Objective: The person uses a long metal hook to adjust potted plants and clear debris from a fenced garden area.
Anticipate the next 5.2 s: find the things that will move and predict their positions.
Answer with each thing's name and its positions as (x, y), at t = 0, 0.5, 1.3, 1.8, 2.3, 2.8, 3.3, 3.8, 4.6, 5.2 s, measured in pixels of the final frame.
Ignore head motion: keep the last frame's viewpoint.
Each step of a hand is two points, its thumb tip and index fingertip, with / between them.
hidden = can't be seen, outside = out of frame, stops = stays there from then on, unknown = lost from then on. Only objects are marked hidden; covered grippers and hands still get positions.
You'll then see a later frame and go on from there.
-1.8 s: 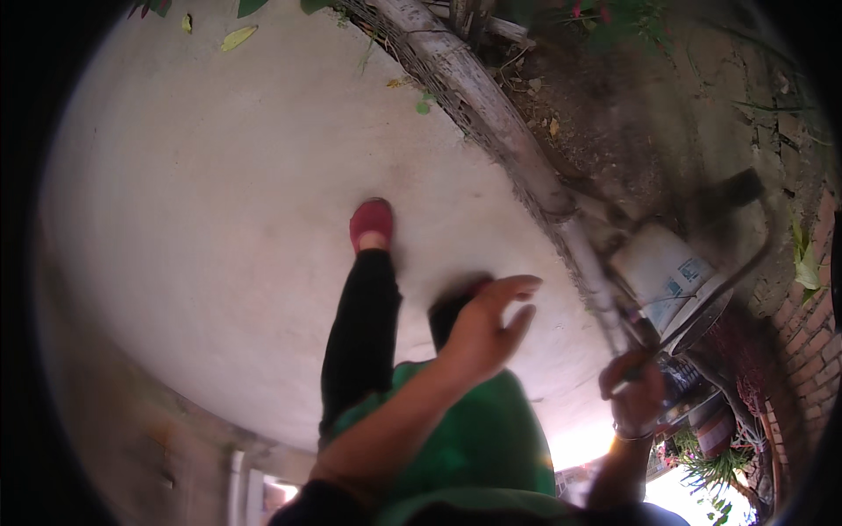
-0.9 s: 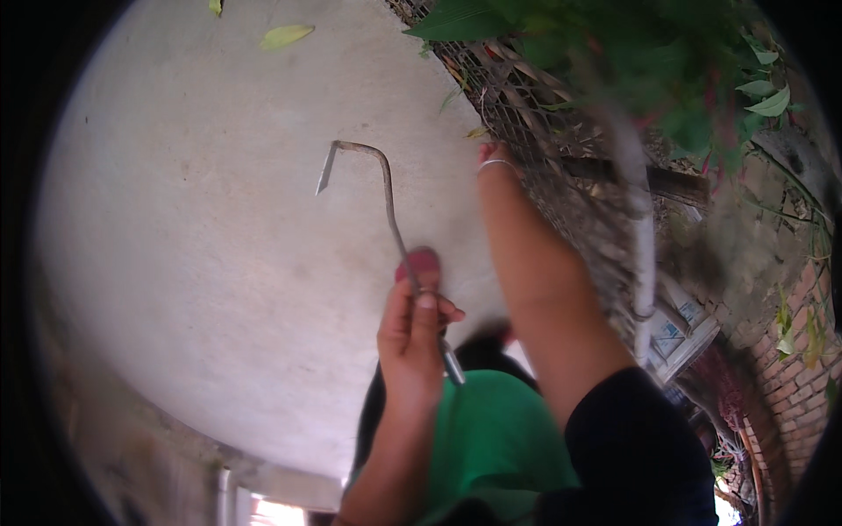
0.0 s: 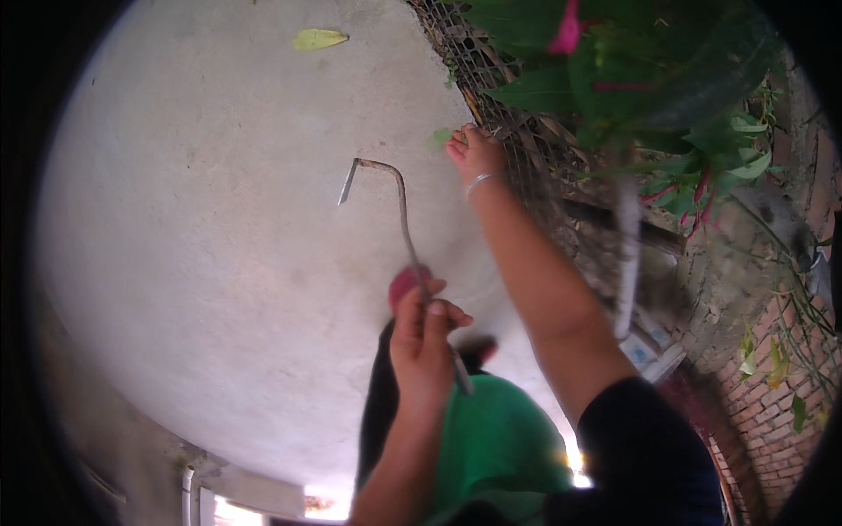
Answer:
hooked metal hand hoe: (409, 245) (411, 241) (259, 58) (207, 42) (207, 15) (205, 13) (214, 10) (216, 9) (226, 11) (233, 12)
bunch of small green weeds: (450, 135) (448, 155) hidden outside outside outside outside outside outside outside
left hand: (436, 303)/(442, 285) (433, 296)/(439, 278) (265, 130)/(291, 104) (174, 87)/(197, 82) (165, 55)/(190, 51) (162, 52)/(187, 49) (173, 46)/(198, 44) (175, 44)/(199, 43) unknown
right hand: (468, 125)/(462, 126) (463, 138)/(457, 133) (434, 83)/(431, 91) (431, 4)/(424, 17) (439, 23)/(427, 24) outside/(406, 13) (446, 26)/(432, 21) (450, 20)/(436, 14) (438, 32)/(432, 31) (448, 30)/(438, 31)

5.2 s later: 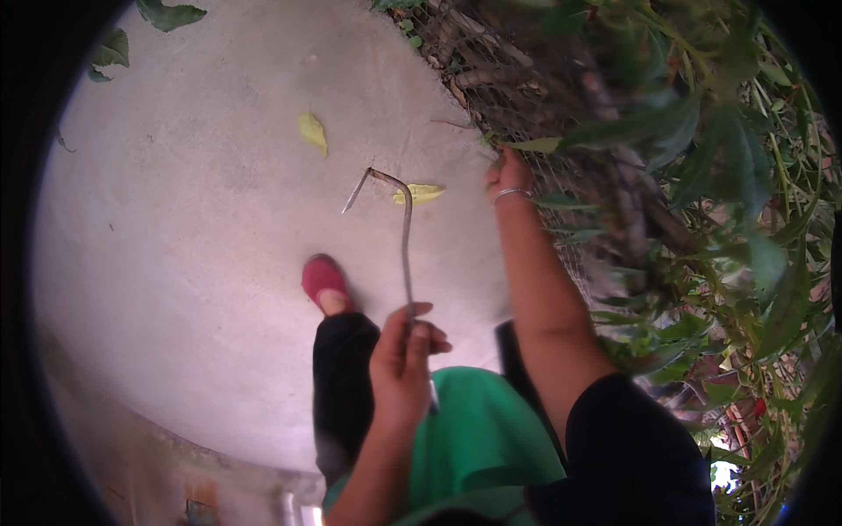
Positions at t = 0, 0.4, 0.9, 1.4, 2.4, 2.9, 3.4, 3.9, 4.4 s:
hooked metal hand hoe: (405, 258) (398, 260) (384, 255) (317, 244) (423, 276) (449, 278) (436, 304) (659, 408) (721, 432)
bunch of small green weeds: (495, 171) (492, 178) (455, 140) (420, 70) (522, 241) (505, 203) (527, 313) (607, 376) (676, 338)
left hand: (422, 324)/(429, 307) (415, 325)/(422, 309) (398, 326)/(407, 308) (330, 324)/(339, 305) (437, 342)/(443, 326) (464, 341)/(468, 326) (444, 367)/(451, 353) (686, 478)/(692, 461) (709, 451)/(710, 444)
right hand: (510, 143)/(500, 143) (491, 152)/(490, 163) (441, 130)/(435, 137) (415, 34)/(427, 43) (531, 222)/(530, 228) (522, 181)/(528, 191) (559, 355)/(557, 362) (668, 415)/(666, 413) (698, 389)/(693, 383)

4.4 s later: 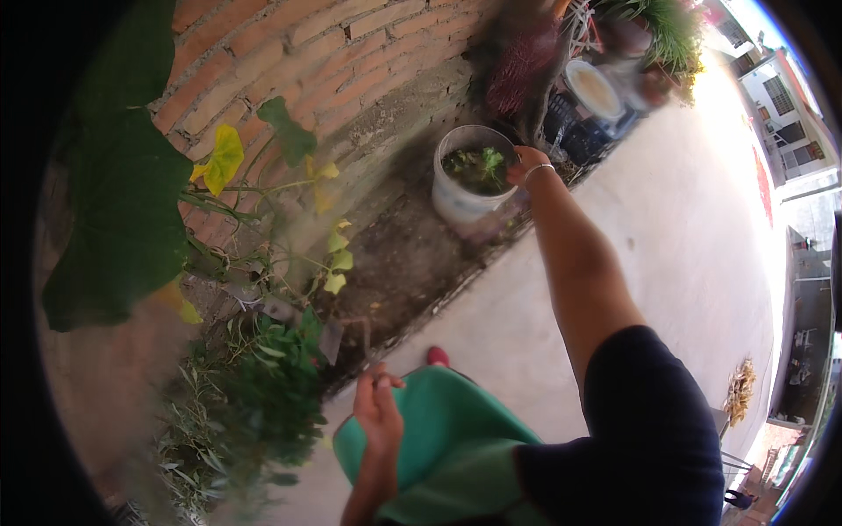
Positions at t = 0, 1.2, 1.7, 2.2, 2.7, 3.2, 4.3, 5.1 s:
hooked metal hand hoe: (367, 345) (696, 160) (638, 108) (624, 106) (629, 106) (708, 130) (736, 132) (728, 105)
left hand: (382, 381)/(383, 368) (701, 184)/(701, 183) (638, 137)/(634, 138) (626, 129)/(622, 129) (632, 119)/(628, 120) (679, 112)/(676, 114) (724, 112)/(722, 114) (715, 93)/(713, 93)
right hand: (514, 154)/(514, 155) (696, 225)/(688, 220) (655, 141)/(655, 146) (642, 130)/(640, 139) (644, 122)/(640, 133) (721, 155)/(717, 162) (746, 150)/(745, 153) (739, 119)/(738, 122)

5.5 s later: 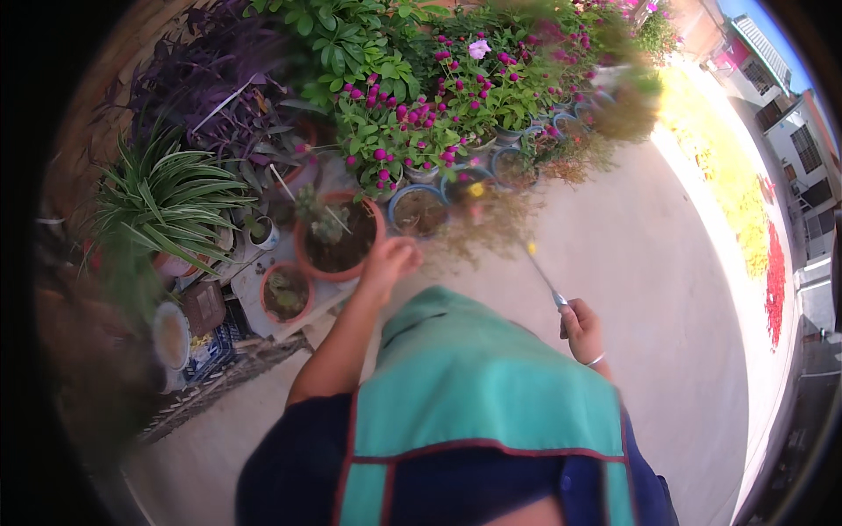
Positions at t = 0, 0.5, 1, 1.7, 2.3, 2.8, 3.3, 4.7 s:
hooked metal hand hoe: (538, 267) (567, 265) (553, 262) (480, 259) (484, 262) (497, 258) (506, 262) (521, 251)
left hand: (407, 247)/(413, 243) (440, 261)/(445, 255) (433, 271)/(437, 265) (364, 313)/(369, 305) (376, 306)/(380, 298) (385, 291)/(390, 284) unknown
right hand: (564, 307)/(562, 317) (597, 309)/(594, 318) (585, 310)/(582, 318) (530, 291)/(532, 300) (539, 299)/(542, 308) (549, 301)/(551, 310) stops

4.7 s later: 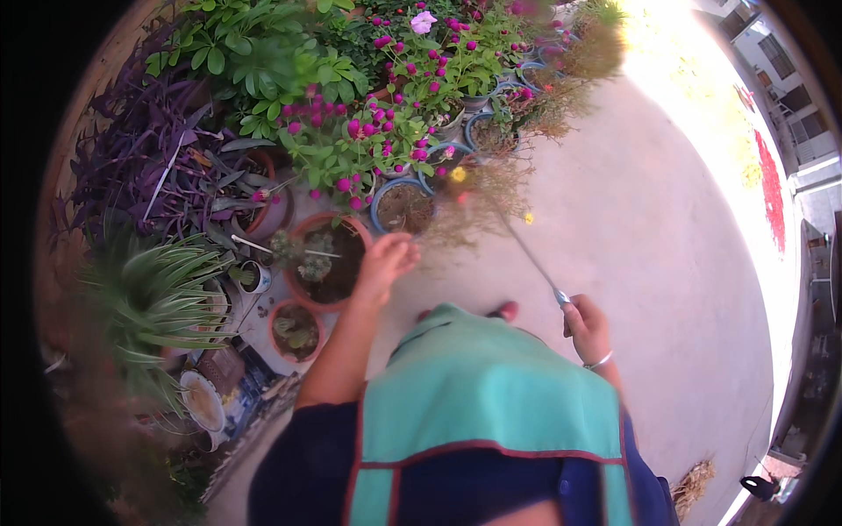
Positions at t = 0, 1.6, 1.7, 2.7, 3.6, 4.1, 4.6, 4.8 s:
hooked metal hand hoe: (526, 250) (597, 105) (596, 102) (543, 100) (586, 77) (671, 116) (723, 186) (738, 205)
left hand: (403, 245)/(409, 239) (503, 97)/(502, 98) (501, 96)/(500, 97) (467, 138)/(463, 137) (487, 104)/(486, 105) (598, 44)/(596, 33) (689, 102)/(690, 100) (710, 126)/(711, 128)
right hand: (567, 305)/(566, 313) (628, 123)/(631, 129) (626, 118)/(630, 125) (567, 105)/(558, 99) (615, 94)/(611, 85) (693, 151)/(693, 144) (734, 220)/(732, 217) (744, 233)/(743, 231)

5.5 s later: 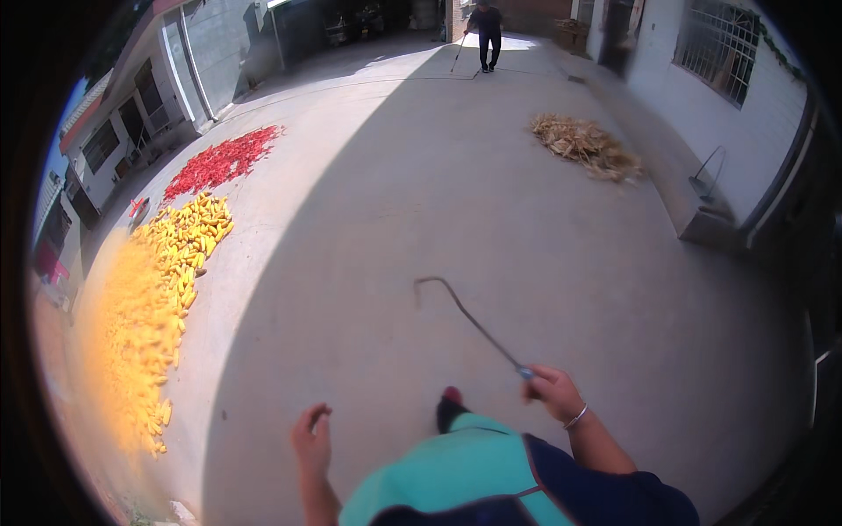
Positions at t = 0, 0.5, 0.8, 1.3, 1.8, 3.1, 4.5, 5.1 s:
hooked metal hand hoe: (475, 322) (426, 158) (397, 129) (392, 88) (365, 66) (321, 55) (284, 59) (259, 69)
left hand: (323, 418)/(323, 408) (300, 257)/(303, 254) (294, 164)/(296, 163) (319, 106)/(320, 106) (308, 93)/(309, 93) (313, 55)/(311, 54) (279, 57)/(279, 57) (253, 67)/(254, 67)
right hand: (531, 379)/(518, 374) (433, 184)/(430, 184) (409, 146)/(412, 149) (395, 97)/(402, 100) (362, 74)/(367, 74) (330, 57)/(332, 57) (290, 60)/(291, 62) (264, 70)/(266, 72)

